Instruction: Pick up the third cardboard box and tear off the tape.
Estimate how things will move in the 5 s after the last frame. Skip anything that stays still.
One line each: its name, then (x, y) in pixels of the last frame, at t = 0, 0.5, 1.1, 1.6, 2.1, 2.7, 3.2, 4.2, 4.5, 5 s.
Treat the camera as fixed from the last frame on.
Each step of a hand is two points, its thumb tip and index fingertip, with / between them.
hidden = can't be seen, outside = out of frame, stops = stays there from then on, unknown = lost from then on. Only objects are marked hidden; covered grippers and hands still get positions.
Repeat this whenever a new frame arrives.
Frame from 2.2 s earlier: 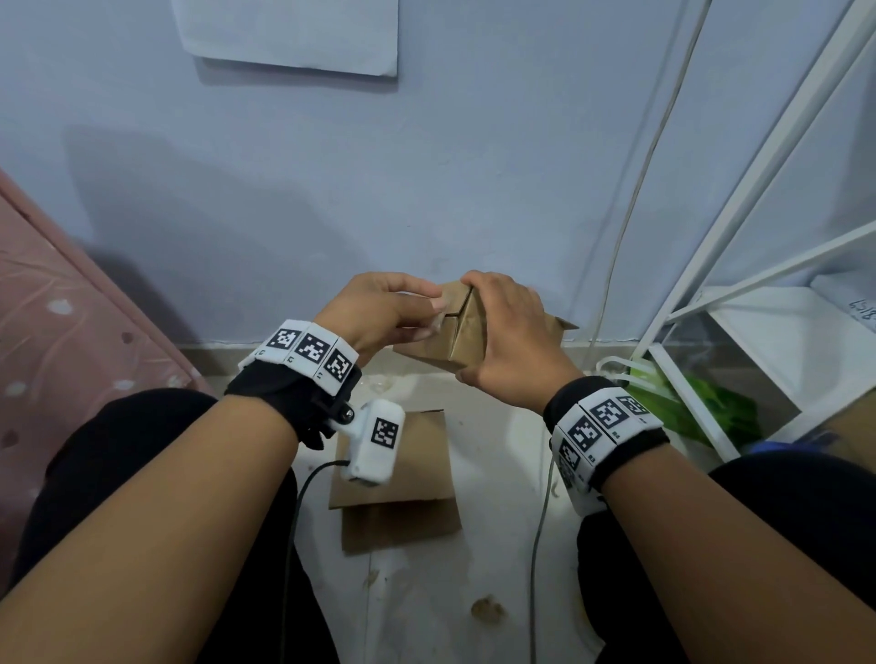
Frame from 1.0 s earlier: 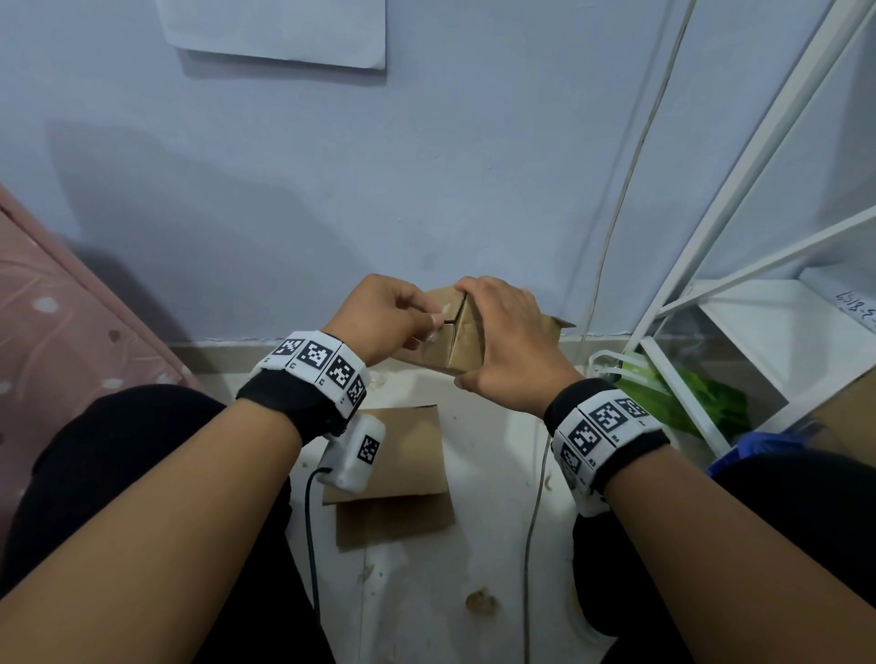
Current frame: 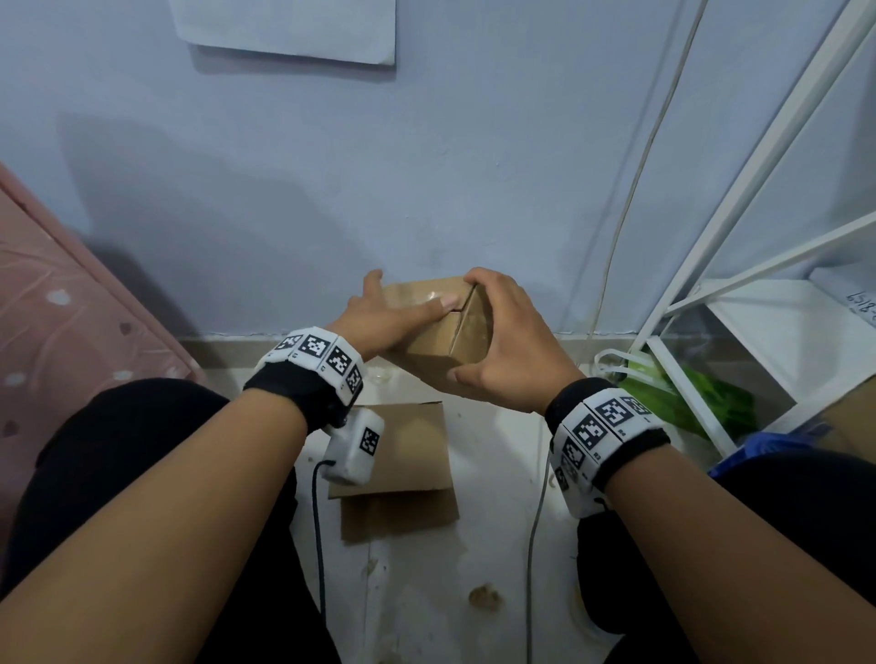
strip of clear tape: (443, 303) (429, 320) (438, 310) (441, 320) (444, 322) (444, 320) (445, 322) (439, 332) stops
left hand: (463, 294)/(391, 277) (434, 311)/(380, 282) (448, 319)/(411, 295) (437, 332)/(433, 334) (420, 323)/(428, 324) (423, 291)/(429, 307) (459, 332)/(442, 316) (425, 347)/(431, 332) (442, 334)/(432, 331) (448, 320)/(389, 297)
right hand: (450, 375)/(463, 282) (451, 387)/(461, 296) (463, 377)/(473, 291) (478, 373)/(473, 298) (484, 375)/(479, 300) (483, 378)/(480, 300) (484, 381)/(474, 303) (482, 383)/(465, 307) (485, 384)/(462, 308) (483, 374)/(467, 299)

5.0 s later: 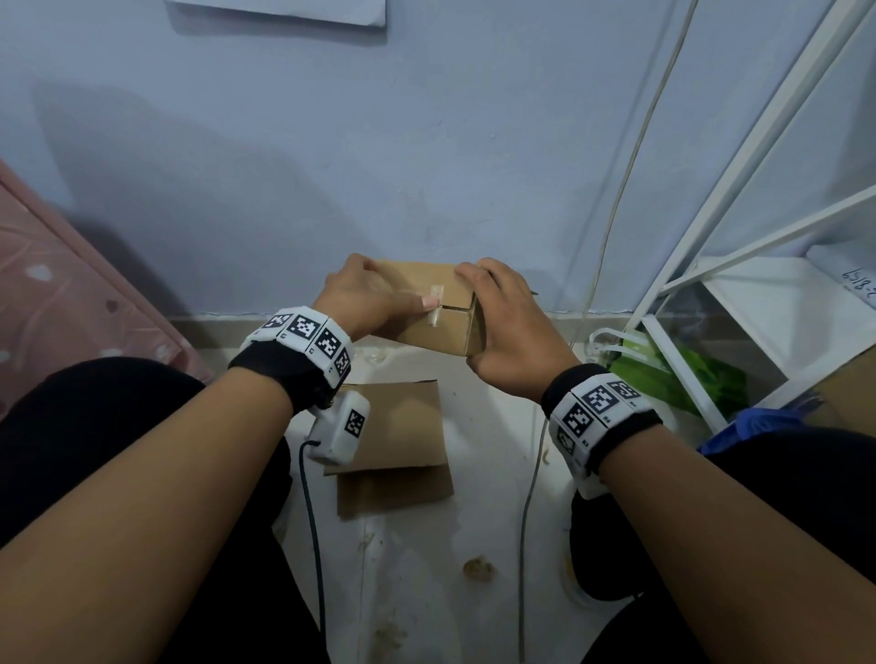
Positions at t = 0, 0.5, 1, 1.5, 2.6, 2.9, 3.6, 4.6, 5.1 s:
small brown cardboard box: (431, 307) (426, 307) (430, 320) (426, 317) (417, 313) (408, 289) (387, 232) (386, 240) (396, 247)
strip of clear tape: (435, 304) (436, 304) (432, 312) (436, 312) (417, 304) (410, 286) (396, 229) (385, 231) (382, 253)
left hand: (441, 294)/(381, 272) (416, 292)/(372, 247) (440, 323)/(372, 262) (430, 302)/(373, 263) (426, 291)/(360, 250) (405, 265)/(356, 229) (392, 219)/(334, 172) (398, 225)/(330, 191) (404, 215)/(339, 205)
right hand: (477, 350)/(461, 274) (477, 355)/(466, 273) (476, 366)/(456, 286) (481, 359)/(460, 285) (461, 362)/(446, 282) (431, 348)/(456, 250) (419, 281)/(427, 205) (440, 276)/(425, 201) (454, 278)/(437, 204)

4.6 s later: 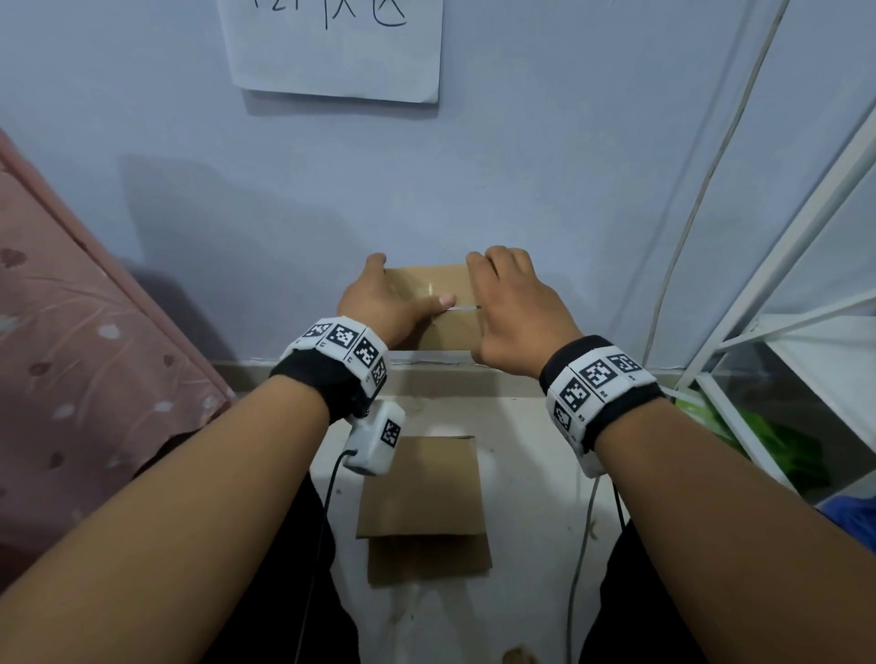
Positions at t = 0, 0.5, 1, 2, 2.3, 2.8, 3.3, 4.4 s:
small brown cardboard box: (434, 307) (444, 315) (463, 317) (476, 340) (482, 328) (476, 333) (488, 339) (439, 337)
strip of clear tape: (433, 297) (430, 320) (435, 318) (432, 344) (437, 325) (429, 335) (443, 337) (453, 328)
left hand: (447, 294)/(380, 257) (454, 286)/(388, 271) (445, 326)/(415, 272) (440, 356)/(436, 311) (468, 324)/(438, 302) (452, 345)/(429, 315) (450, 347)/(442, 313) (468, 328)/(396, 278)
right hand: (488, 344)/(475, 269) (503, 347)/(486, 272) (528, 352)/(512, 286) (539, 379)/(516, 303) (544, 370)/(526, 298) (540, 364)/(519, 287) (535, 377)/(519, 292) (465, 390)/(464, 302)

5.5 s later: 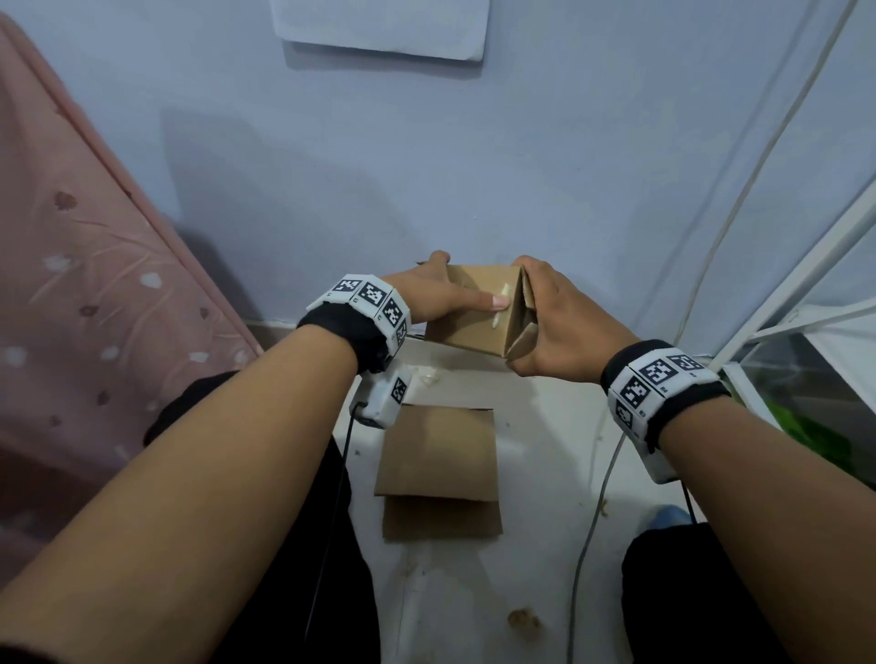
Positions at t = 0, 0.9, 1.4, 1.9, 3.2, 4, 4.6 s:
small brown cardboard box: (478, 311) (491, 307) (490, 303) (489, 306) (497, 298) (492, 297) (492, 310)
strip of clear tape: (501, 303) (499, 296) (500, 292) (495, 297) (481, 288) (461, 291) (455, 291)
left hand: (514, 298)/(446, 259) (509, 298)/(470, 260) (498, 273)/(478, 256) (499, 270)/(479, 266) (503, 287)/(485, 251) (460, 287)/(480, 241) (449, 297)/(453, 248)
right hand: (515, 360)/(512, 282) (516, 361)/(519, 288) (525, 352)/(526, 285) (529, 351)/(524, 273) (534, 350)/(535, 276) (530, 344)/(530, 267) (541, 356)/(530, 275)

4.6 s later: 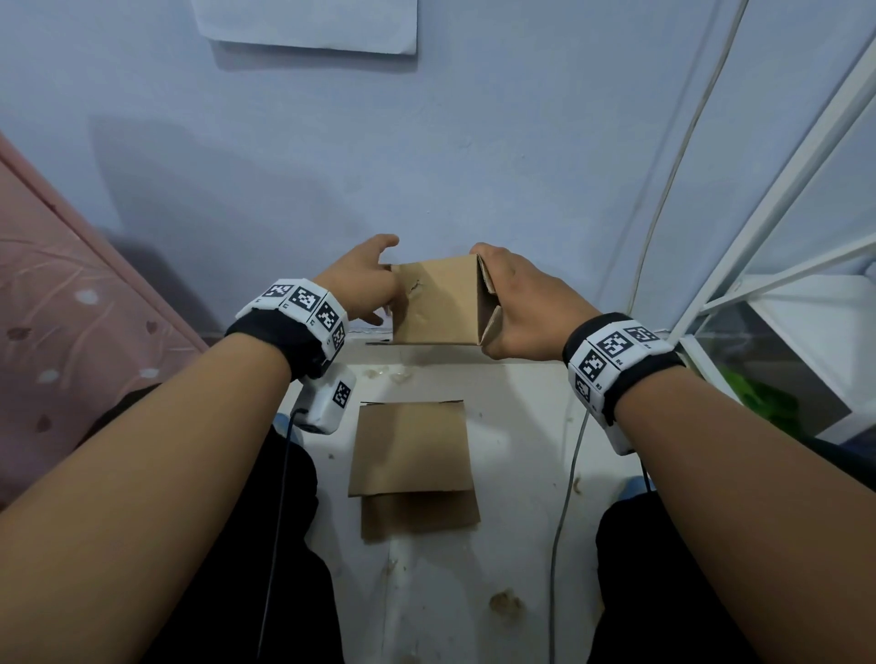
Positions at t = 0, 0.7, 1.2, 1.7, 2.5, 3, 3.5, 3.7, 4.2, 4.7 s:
small brown cardboard box: (441, 300) (445, 310) (443, 310) (446, 316) (451, 327) (452, 330) (452, 331) (452, 331) (453, 335) (456, 339)
strip of clear tape: (404, 285) (403, 276) (413, 278) (414, 286) (409, 324) (422, 313) (409, 307) (414, 316) hidden hidden
left hand: (397, 290)/(399, 242) (401, 289)/(410, 278) (401, 287)/(433, 269) (398, 300)/(439, 281) (393, 326)/(423, 328) (428, 325)/(401, 330) (403, 321)/(391, 311) (424, 340)/(395, 326) (441, 383)/(409, 368) (423, 387)/(425, 381)
right hand: (491, 341)/(475, 263) (493, 353)/(477, 274) (493, 354)/(477, 278) (491, 358)/(476, 281) (495, 367)/(480, 288) (497, 370)/(482, 291) (497, 373)/(482, 296) (497, 375)/(482, 295) (502, 376)/(483, 295) (503, 378)/(484, 300)

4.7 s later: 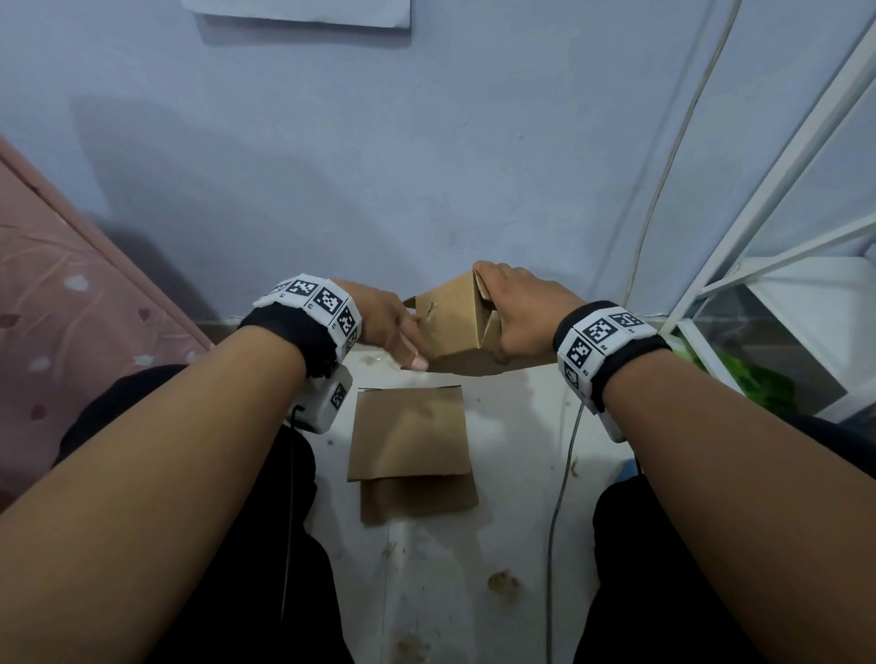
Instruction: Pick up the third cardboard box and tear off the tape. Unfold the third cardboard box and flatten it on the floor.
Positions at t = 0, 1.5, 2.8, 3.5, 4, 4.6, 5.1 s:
small brown cardboard box: (453, 323) (430, 293) (427, 315) (449, 313) (444, 266) (456, 259) (443, 328)
left hand: (420, 371)/(422, 365) (445, 245)/(426, 279) (410, 315)/(424, 269) (422, 282)/(419, 241) (465, 267)/(453, 276) (400, 221)/(390, 253) (433, 271)/(436, 278)
right hand: (500, 362)/(481, 283) (469, 339)/(469, 273) (429, 328)/(421, 260) (464, 314)/(481, 291) (453, 275)/(478, 264) (501, 285)/(497, 292) (462, 302)/(496, 271)

